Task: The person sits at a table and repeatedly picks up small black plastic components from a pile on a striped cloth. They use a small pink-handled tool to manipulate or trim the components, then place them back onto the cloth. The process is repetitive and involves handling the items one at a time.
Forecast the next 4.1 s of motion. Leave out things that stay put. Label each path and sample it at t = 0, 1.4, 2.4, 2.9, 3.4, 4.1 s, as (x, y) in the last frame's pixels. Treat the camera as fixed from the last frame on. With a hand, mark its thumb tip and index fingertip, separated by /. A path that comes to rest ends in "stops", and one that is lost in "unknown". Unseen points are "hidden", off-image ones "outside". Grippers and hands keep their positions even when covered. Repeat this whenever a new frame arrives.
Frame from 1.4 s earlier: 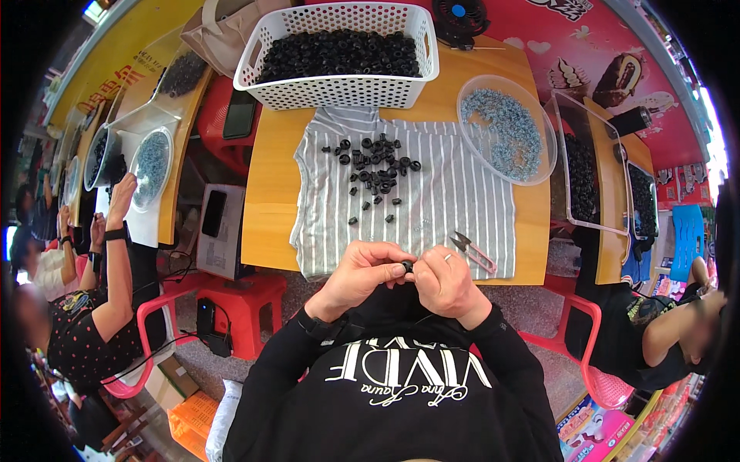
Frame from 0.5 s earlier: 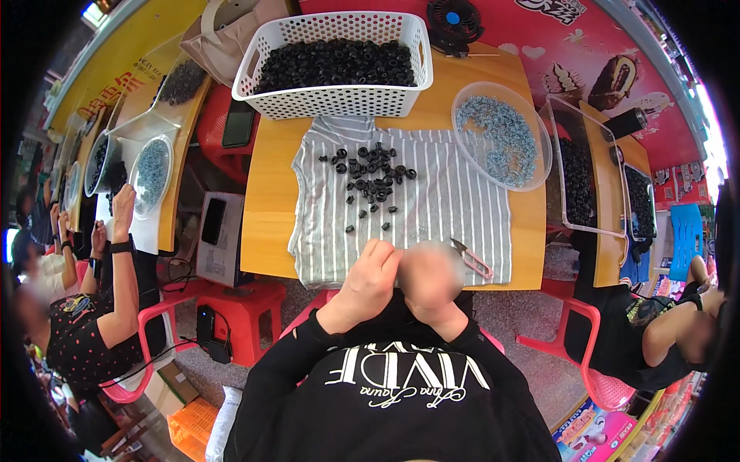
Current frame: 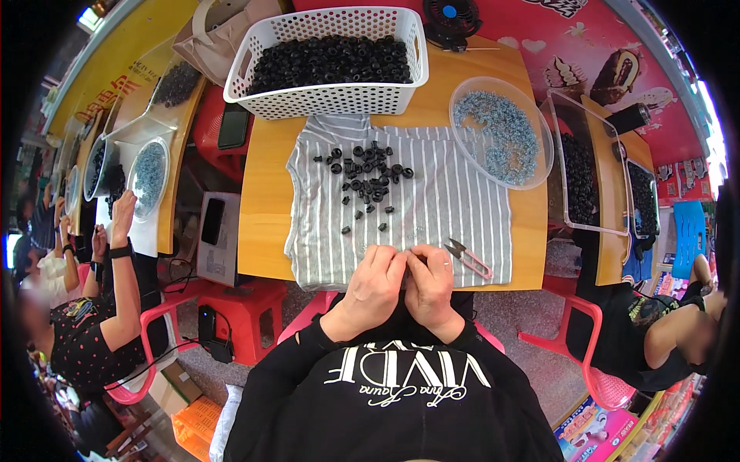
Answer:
black plastic ring component: hidden (392, 252) hidden hidden (396, 255) (401, 267)
left hand: (395, 272)/(405, 255) (392, 257)/(402, 247) (391, 277)/(409, 279) (395, 271)/(398, 259) (390, 260)/(399, 249) (390, 272)/(406, 255)
right hand: (411, 271)/(408, 253) (406, 269)/(411, 248) (396, 295)/(392, 274) (410, 277)/(405, 251) (409, 271)/(407, 250) (407, 273)/(410, 268)

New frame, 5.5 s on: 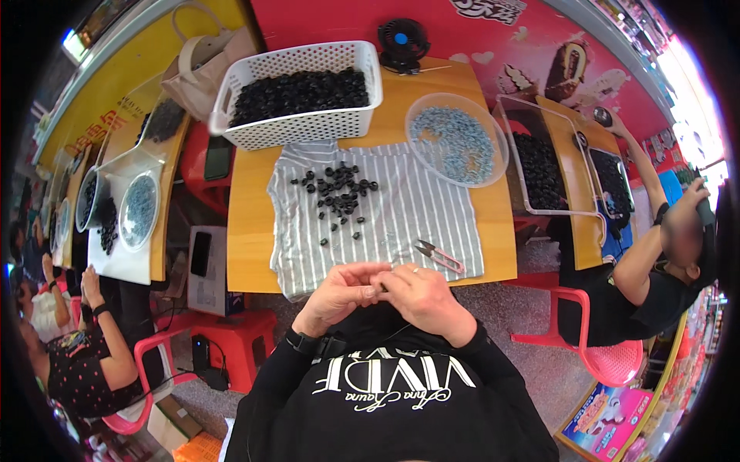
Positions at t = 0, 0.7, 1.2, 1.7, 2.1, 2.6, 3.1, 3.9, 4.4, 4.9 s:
black plastic ring component: hidden hidden hidden hidden hidden (362, 268) (348, 275) (337, 272) (357, 267) (351, 269)
left hand: (373, 287)/(387, 272) (325, 247)/(322, 235) (327, 214)/(329, 200) (324, 214)/(326, 204) (334, 224)/(330, 216) (355, 270)/(360, 259) (343, 277)/(348, 266) (330, 274)/(338, 265) (347, 269)/(356, 258) (343, 271)/(351, 260)
right hand: (385, 295)/(385, 280) (543, 180)/(550, 166) (397, 264)/(397, 250) (397, 256)/(395, 246) (395, 252)/(388, 247) (372, 271)/(365, 263) (357, 279)/(349, 266) (358, 259)/(359, 255) (386, 260)/(385, 256) (364, 249)/(365, 245)

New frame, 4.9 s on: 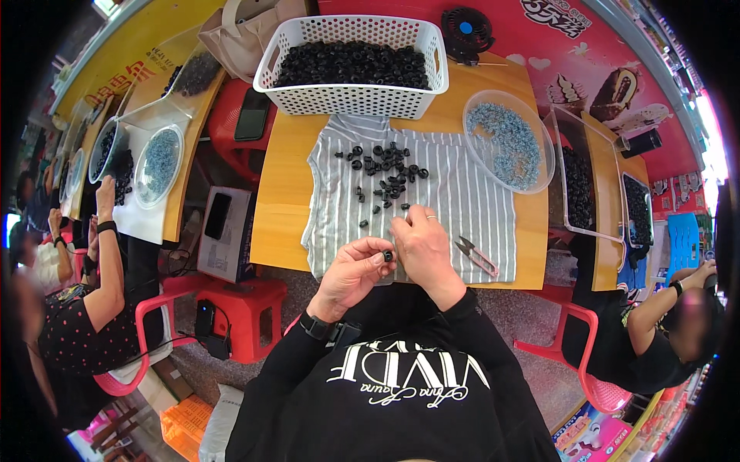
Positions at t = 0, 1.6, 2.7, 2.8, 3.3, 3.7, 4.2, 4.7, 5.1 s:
black plastic ring component: (387, 255) (405, 258) (409, 261) (409, 260) (407, 262) (403, 269) (401, 257) stops
left hand: (378, 257)/(388, 246) (395, 257)/(403, 247) (397, 259)/(409, 252) (396, 257)/(408, 251) (396, 258)/(408, 254) (396, 266)/(404, 264) (395, 256)/(403, 247) stops
right hand: (400, 235)/(403, 232) (411, 258)/(412, 256) (412, 267)/(418, 263) (412, 267)/(417, 262) (413, 269)/(416, 264) (416, 280)/(410, 274) (412, 268)/(413, 256) (408, 265)/(406, 247) (401, 269)/(403, 249)

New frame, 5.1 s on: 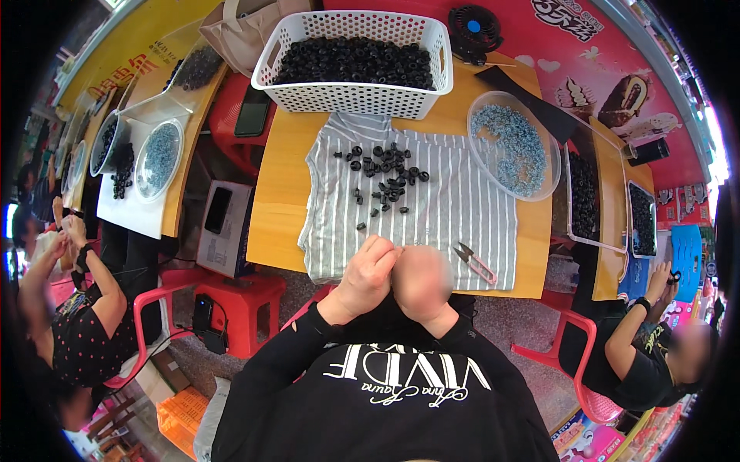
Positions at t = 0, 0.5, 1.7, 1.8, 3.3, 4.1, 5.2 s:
black plastic ring component: hidden hidden hidden hidden (398, 250) (400, 263) (405, 269)
left hand: (393, 264)/(400, 251) (393, 264)/(396, 231) (354, 218)/(354, 204) (350, 209)/(350, 195) (391, 253)/(402, 239) (399, 270)/(397, 255) (399, 270)/(408, 262)
right hand: (399, 273)/(401, 252) (410, 267)/(409, 246) (519, 244)/(525, 232) (504, 251)/(510, 239) (424, 249)/(423, 243) (414, 267)/(410, 263) (410, 275)/(412, 270)

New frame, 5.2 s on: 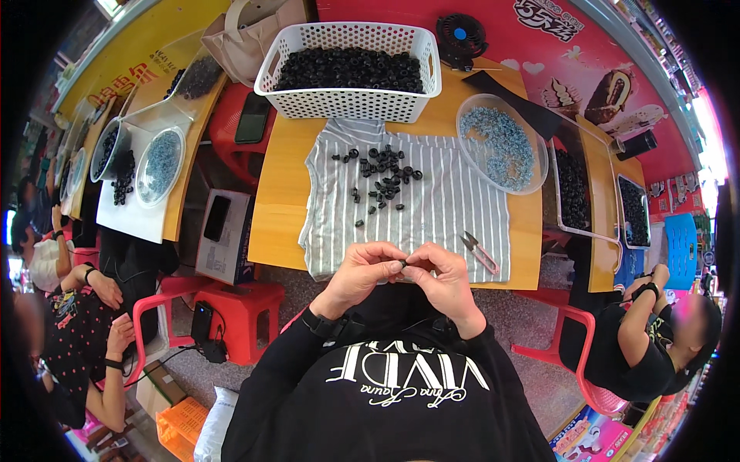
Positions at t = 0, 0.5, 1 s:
black plastic ring component: (402, 263) (376, 249) (376, 249)
left hand: (396, 265)/(404, 257) (367, 251)/(378, 244) (367, 250)/(379, 244)
right hand: (407, 269)/(409, 264) (406, 216)/(405, 208) (395, 221)/(397, 217)

